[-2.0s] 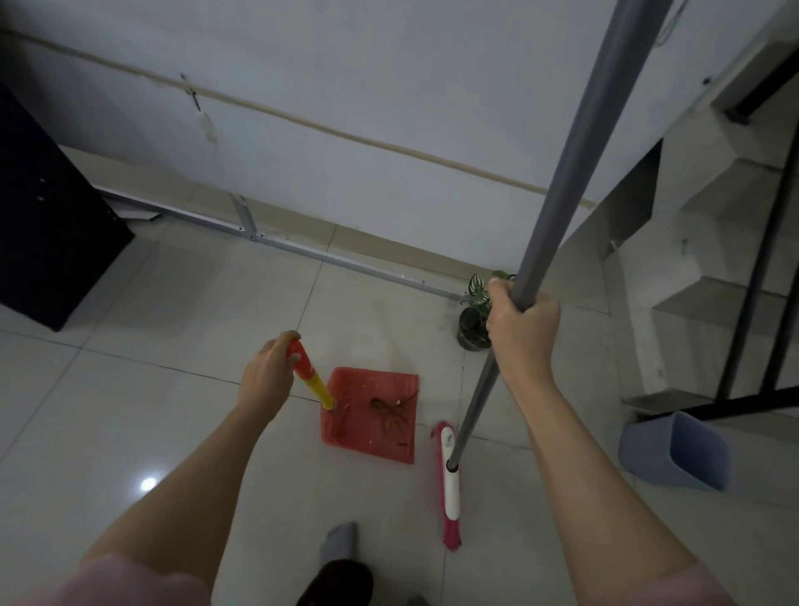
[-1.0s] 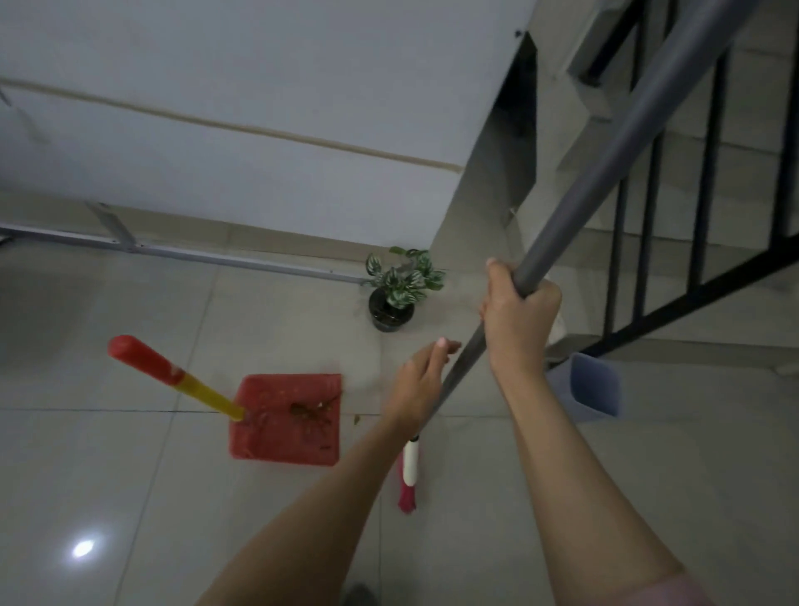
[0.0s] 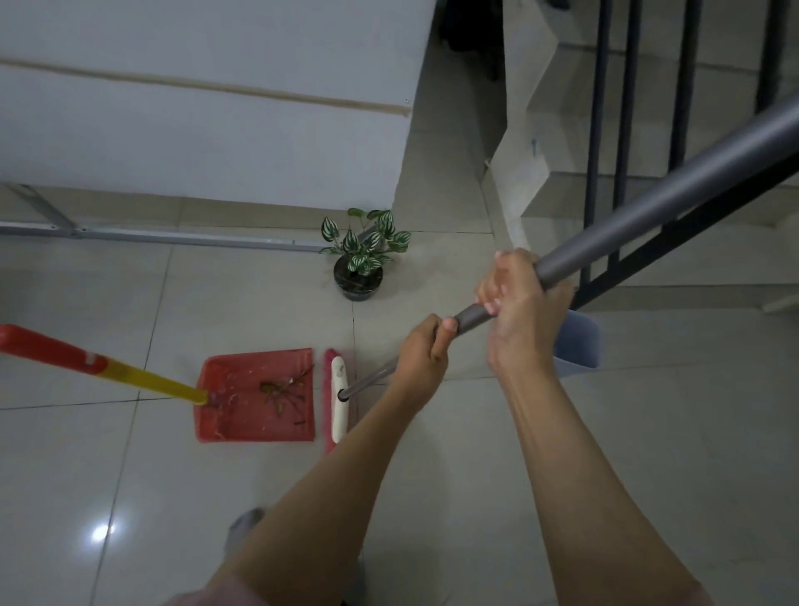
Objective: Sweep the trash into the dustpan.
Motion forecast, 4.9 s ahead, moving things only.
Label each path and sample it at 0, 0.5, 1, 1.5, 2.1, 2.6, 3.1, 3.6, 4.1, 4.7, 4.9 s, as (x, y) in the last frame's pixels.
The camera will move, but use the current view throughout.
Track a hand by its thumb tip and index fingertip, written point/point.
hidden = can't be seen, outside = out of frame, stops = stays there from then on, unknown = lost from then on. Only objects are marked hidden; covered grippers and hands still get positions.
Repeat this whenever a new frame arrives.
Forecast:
pink broom with grey handle: (469, 319) (419, 302) (385, 307) (404, 277) (404, 285) (409, 397) (251, 522) (189, 505) (182, 293) (151, 234) (157, 237)
left hand: (460, 310)/(448, 343) (406, 299)/(408, 329) (377, 304)/(387, 332) (396, 273)/(411, 305) (393, 283)/(409, 315) (396, 397)/(422, 402) (278, 486)/(321, 486) (202, 410)/(224, 414) (61, 301)/(60, 302) (28, 358)/(41, 332) (23, 336)/(39, 322)
right hand: (491, 254)/(512, 282) (432, 236)/(448, 259) (383, 238)/(396, 265) (409, 196)/(421, 227) (410, 204)/(422, 237) (412, 316)/(412, 370) (206, 468)/(143, 570) (218, 376)/(205, 405) (187, 195)/(185, 224) (159, 154)/(149, 188) (171, 155)/(159, 192)

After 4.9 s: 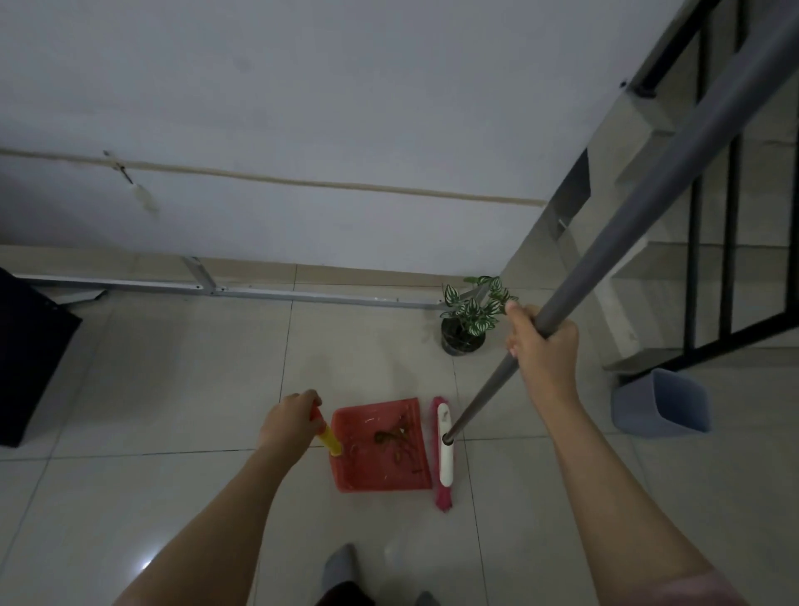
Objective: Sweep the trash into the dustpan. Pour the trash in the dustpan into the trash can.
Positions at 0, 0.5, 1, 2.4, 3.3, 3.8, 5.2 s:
pink broom with grey handle: (507, 367) (593, 391) (622, 401) (582, 400) (549, 386) (624, 425) outside
red dustpan with yellow handle: (375, 446) (395, 413) (426, 409) (390, 405) (376, 398) (405, 375) (684, 429)
bunch of dried leaf scraps: (396, 437) (415, 409) (444, 404) (392, 387) (374, 401) (401, 375) (661, 422)
left hand: (315, 418)/(316, 404) (361, 403)/(360, 393) (409, 440)/(405, 433) (338, 515)/(325, 531) (377, 507)/(372, 508) (361, 500)/(351, 500) outside
right hand: (508, 303)/(519, 338) (609, 307)/(604, 353) (622, 333)/(634, 372) (588, 328)/(598, 363) (549, 313)/(556, 349) (636, 336)/(656, 384) outside

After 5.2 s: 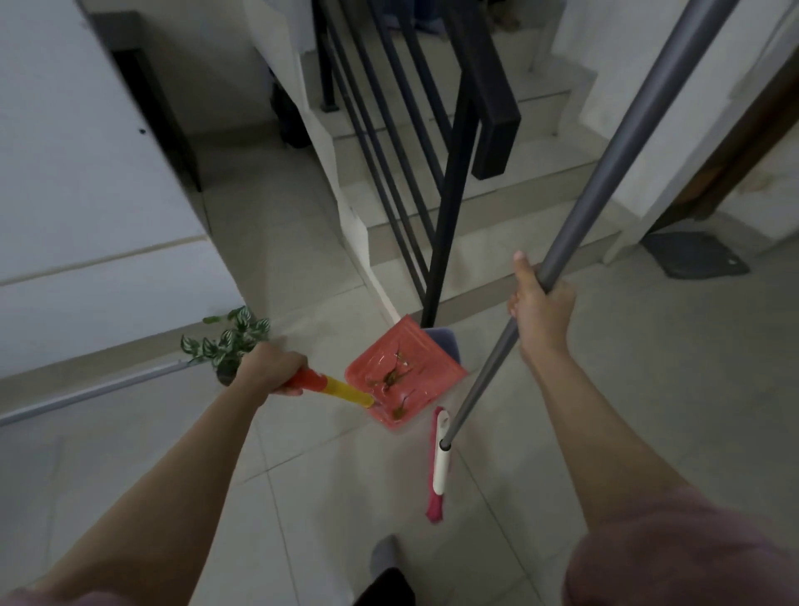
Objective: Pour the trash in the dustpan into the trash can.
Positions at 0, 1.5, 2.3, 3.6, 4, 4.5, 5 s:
pink broom with grey handle: (509, 336) (635, 337) (654, 311) (659, 264) (654, 263) stops
red dustpan with yellow handle: (398, 377) (483, 391) (531, 341) (540, 285) (542, 273) (544, 291) (540, 284)
bunch of dried leaf scraps: (395, 377) (480, 397) (544, 368) (543, 306) (550, 294) (554, 311) (550, 305)
left hand: (301, 365)/(296, 374) (493, 481)/(486, 479) (508, 387)/(510, 384) (566, 333)/(540, 332) (566, 324)/(539, 325) (575, 342)/(546, 340) (572, 341)/(542, 337)
right hand: (517, 252)/(526, 283) (604, 258)/(618, 279) (633, 239)/(647, 264) (633, 202)/(636, 227) (635, 205)/(621, 232) (635, 208)/(625, 232) (620, 209)/(634, 229)

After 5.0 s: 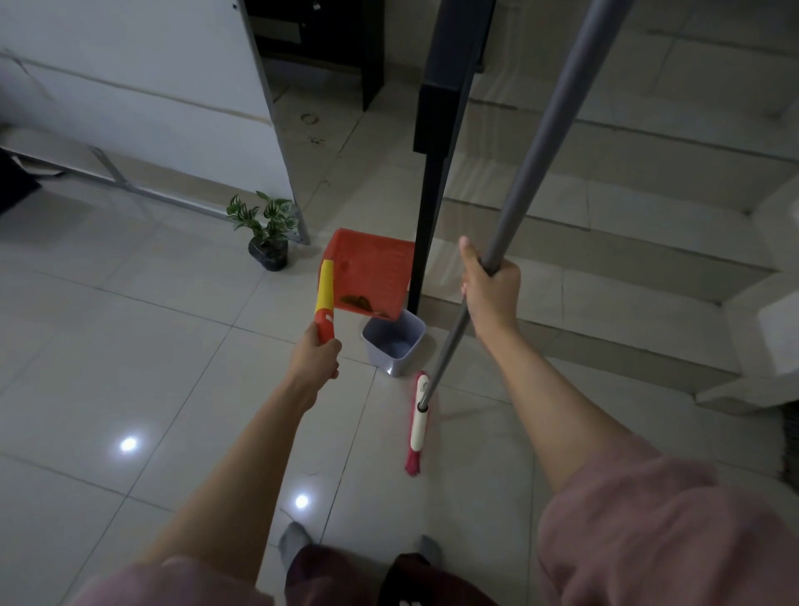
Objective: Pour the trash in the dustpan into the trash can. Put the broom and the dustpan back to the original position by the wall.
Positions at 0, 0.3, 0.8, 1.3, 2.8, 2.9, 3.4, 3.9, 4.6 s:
pink broom with grey handle: (461, 327) (460, 332) (464, 338) (465, 332) (124, 224) (85, 203) outside outside outside
red dustpan with yellow handle: (362, 276) (362, 283) (362, 283) (359, 285) (64, 317) (37, 303) outside outside outside
bunch of dried leaf scraps: (358, 302) (367, 315) (374, 322) hidden hidden hidden hidden hidden hidden
left hand: (337, 344)/(331, 326) (339, 345)/(333, 327) (341, 357)/(334, 335) (335, 358)/(327, 332) (14, 304)/(21, 307) outside outside outside outside
right hand: (460, 239)/(471, 274) (460, 240)/(472, 277) (465, 245)/(471, 277) (469, 241)/(475, 277) (91, 146)/(110, 178) (43, 119)/(64, 149) outside outside outside

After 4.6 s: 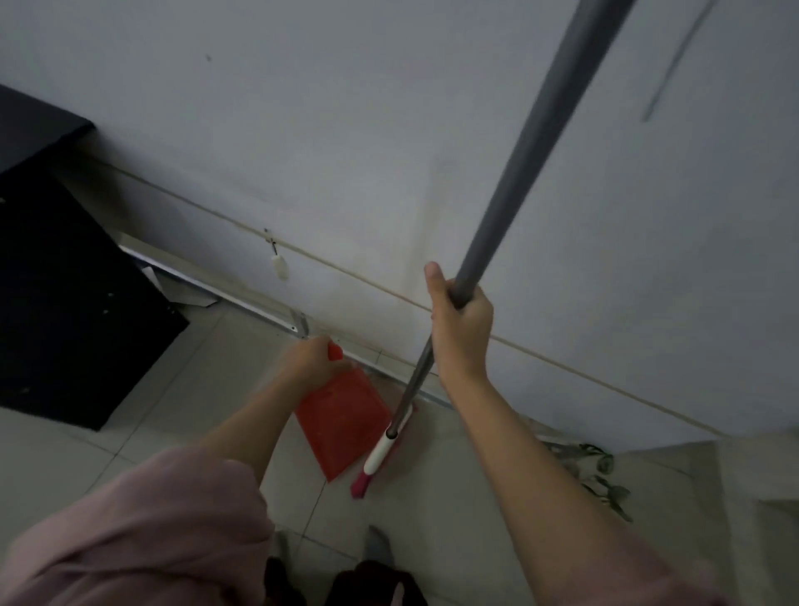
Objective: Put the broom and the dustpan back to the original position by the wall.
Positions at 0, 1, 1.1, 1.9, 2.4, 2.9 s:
pink broom with grey handle: (428, 356) (407, 324) (404, 326) (337, 265) (351, 267) (360, 284)
red dustpan with yellow handle: (341, 417) (334, 381) (333, 383) (304, 365) (320, 355) (335, 364)
left hand: (352, 363)/(331, 364) (359, 282)/(354, 279) (354, 278)/(349, 276) (290, 264)/(287, 256) (319, 266)/(304, 253) (338, 269)/(335, 262)
right hand: (429, 262)/(439, 300) (422, 269)/(421, 277) (421, 268)/(421, 277) (334, 200)/(341, 210) (335, 255)/(343, 252) (342, 270)/(355, 277)

